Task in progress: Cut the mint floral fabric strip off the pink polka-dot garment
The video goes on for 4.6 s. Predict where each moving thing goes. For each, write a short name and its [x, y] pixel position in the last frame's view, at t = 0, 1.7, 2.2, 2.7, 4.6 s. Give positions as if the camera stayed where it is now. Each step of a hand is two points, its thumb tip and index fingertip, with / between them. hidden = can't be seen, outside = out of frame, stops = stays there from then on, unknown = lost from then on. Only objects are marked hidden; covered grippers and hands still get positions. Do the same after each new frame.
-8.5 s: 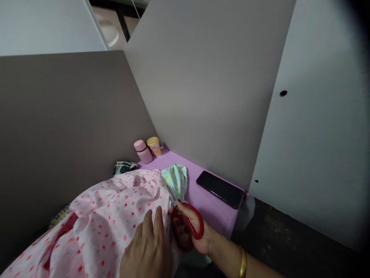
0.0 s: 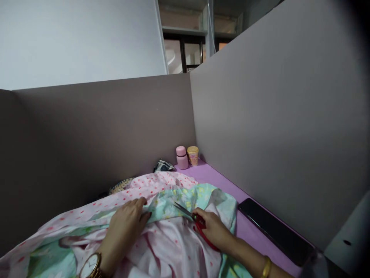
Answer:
red-handled scissors: [197, 220] [179, 146] [203, 159] [196, 210] hidden
pink polka-dot garment: [147, 236] [151, 262] [155, 244] [149, 223] [155, 231]
mint floral fabric strip: [171, 203] [164, 199] [187, 186] [161, 207] [189, 172]
left hand: [146, 210]/[146, 213] [146, 155]/[154, 143] [126, 200]/[135, 187] unknown
right hand: [199, 227]/[191, 221] [169, 144]/[174, 135] [199, 160]/[201, 159] [184, 225]/[182, 211] [198, 202]/[194, 205]

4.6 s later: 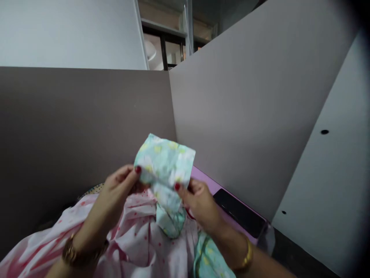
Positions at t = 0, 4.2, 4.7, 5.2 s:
mint floral fabric strip: [165, 170] [133, 268] [140, 245] [145, 268]
right hand: [173, 198]/[171, 201] [170, 210]/[169, 220] [177, 197]/[181, 187] [154, 214]/[148, 215]

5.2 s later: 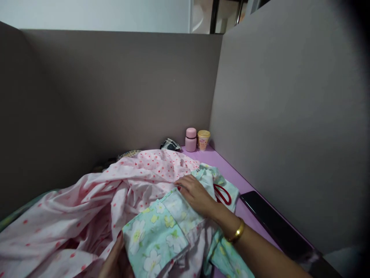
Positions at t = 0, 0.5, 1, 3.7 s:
red-handled scissors: [220, 192] [220, 192] [220, 192] [245, 201]
mint floral fabric strip: [165, 228] [169, 217] [173, 217] [173, 206]
left hand: [129, 232]/[139, 226] [142, 208]/[146, 202] [146, 203]/[149, 203] [150, 235]/[145, 222]
right hand: [179, 189]/[173, 188] [176, 180]/[177, 181] [175, 200]/[180, 202] [239, 208]/[238, 196]

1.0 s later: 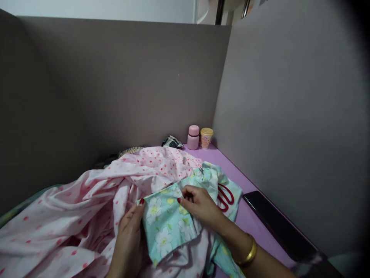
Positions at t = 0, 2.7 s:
red-handled scissors: [221, 194] [252, 203]
mint floral fabric strip: [176, 216] [176, 205]
left hand: [149, 201]/[152, 201] [153, 234]/[148, 221]
right hand: [179, 199]/[184, 201] [245, 209]/[243, 196]

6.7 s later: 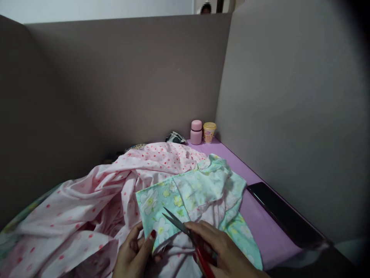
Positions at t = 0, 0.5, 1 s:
red-handled scissors: [193, 241] [166, 242] [187, 234]
mint floral fabric strip: [179, 201] [184, 198] [190, 194]
right hand: [196, 259]/[182, 228] [165, 251]/[157, 237] [185, 264]/[174, 233]

